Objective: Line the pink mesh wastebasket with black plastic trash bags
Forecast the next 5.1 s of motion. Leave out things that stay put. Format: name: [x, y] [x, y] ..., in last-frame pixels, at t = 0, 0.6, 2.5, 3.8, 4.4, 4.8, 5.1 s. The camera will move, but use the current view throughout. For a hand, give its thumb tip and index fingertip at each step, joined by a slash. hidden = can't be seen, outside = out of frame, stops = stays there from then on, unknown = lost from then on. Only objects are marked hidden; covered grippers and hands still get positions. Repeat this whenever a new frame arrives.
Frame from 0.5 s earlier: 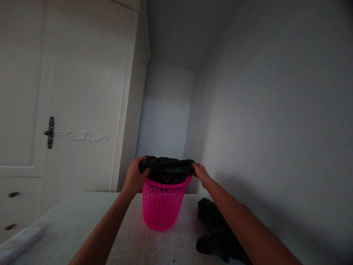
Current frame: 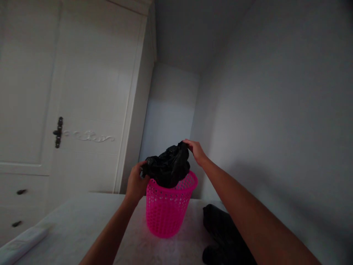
black plastic trash bag: [168, 166] [166, 161] [80, 217] stops
black plastic trash bag: [223, 237] [223, 237] [239, 243] [183, 159] [179, 173] [176, 176] [175, 178]
left hand: [148, 174]/[147, 162] [146, 173]/[145, 167] [145, 234]/[136, 207] [169, 190]/[172, 193] [162, 164]/[164, 161] [171, 167]/[170, 164] [169, 165]/[172, 161]
right hand: [185, 141]/[182, 144] [164, 137]/[162, 139] [236, 242]/[219, 217] [185, 141]/[181, 144] [182, 160]/[182, 161] [178, 163]/[178, 162] [175, 168]/[173, 162]

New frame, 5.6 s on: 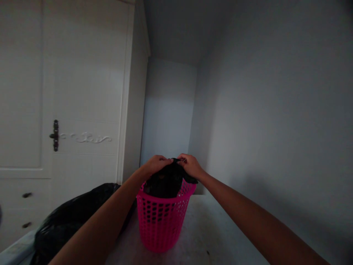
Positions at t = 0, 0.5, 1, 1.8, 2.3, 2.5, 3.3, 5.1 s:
black plastic trash bag: [165, 180] [169, 181] [167, 182] [168, 180] [168, 172] [170, 172] [162, 199] [173, 201]
pink mesh wastebasket: [163, 216] [163, 216] [163, 216] [163, 216] [163, 216] [163, 216] [163, 216] [171, 212]
left hand: [170, 164]/[169, 167] [170, 161]/[168, 164] [161, 162]/[161, 160] [163, 162]/[161, 163] [143, 150]/[144, 157] [140, 152]/[139, 149] [152, 230]/[152, 232] [148, 192]/[152, 194]
right hand: [178, 163]/[175, 162] [175, 169]/[170, 162] [180, 167]/[178, 163] [182, 166]/[177, 159] [202, 155]/[201, 153] [206, 162]/[203, 159] [190, 239]/[182, 200] unknown

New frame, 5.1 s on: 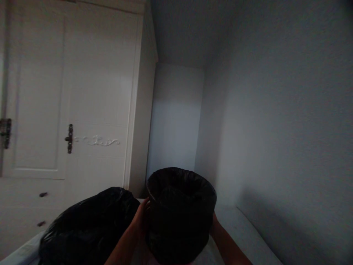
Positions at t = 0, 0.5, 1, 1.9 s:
black plastic trash bag: [180, 210] [189, 210] [186, 206] [186, 205]
pink mesh wastebasket: [179, 223] [189, 218] [186, 214] [186, 214]
left hand: [154, 198]/[158, 201] [164, 202]/[165, 203] [161, 202]/[165, 202] [166, 213]/[167, 208]

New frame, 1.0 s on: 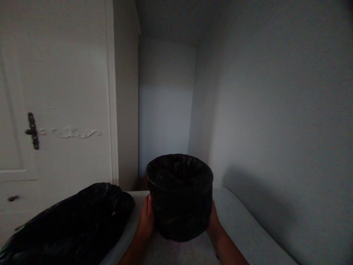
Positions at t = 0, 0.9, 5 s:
left hand: [152, 195]/[158, 194] [158, 205]/[160, 200] unknown

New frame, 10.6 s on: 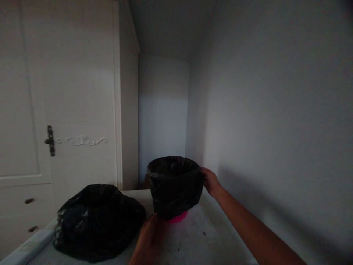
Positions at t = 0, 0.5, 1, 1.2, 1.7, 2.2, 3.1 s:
black plastic trash bag: [175, 185] [174, 178] [169, 175] [170, 174] [169, 173] [171, 173] [172, 168]
left hand: [160, 216]/[159, 214] [153, 197]/[151, 189] [152, 189]/[146, 174] [148, 185]/[151, 176] [151, 173]/[154, 176] [150, 171]/[153, 174] [154, 164]/[154, 167]
right hand: [199, 171]/[198, 168] [201, 165]/[200, 159] [194, 176]/[192, 165] [194, 174]/[192, 167] [196, 169]/[195, 171] [196, 171]/[198, 174] [199, 173]/[192, 173]

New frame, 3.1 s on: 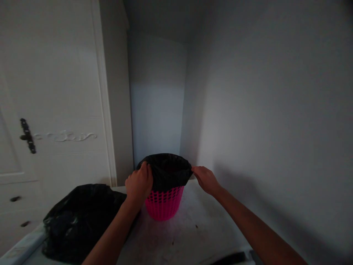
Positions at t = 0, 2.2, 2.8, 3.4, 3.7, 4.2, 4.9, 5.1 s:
black plastic trash bag: [167, 171] [164, 165] [163, 167] [161, 153] [158, 151] [159, 155] [162, 157] [162, 161]
left hand: [148, 167]/[147, 168] [149, 157]/[146, 162] [154, 140]/[153, 137] [147, 136]/[147, 134] [138, 127]/[144, 130] [158, 151]/[146, 140] [136, 126]/[140, 128] [136, 127]/[138, 133]
right hand: [194, 173]/[187, 172] [184, 143]/[181, 141] [181, 142]/[175, 141] [176, 136]/[178, 132] [174, 155]/[176, 149] [177, 141]/[174, 140] [192, 136]/[192, 129] [189, 145]/[188, 133]

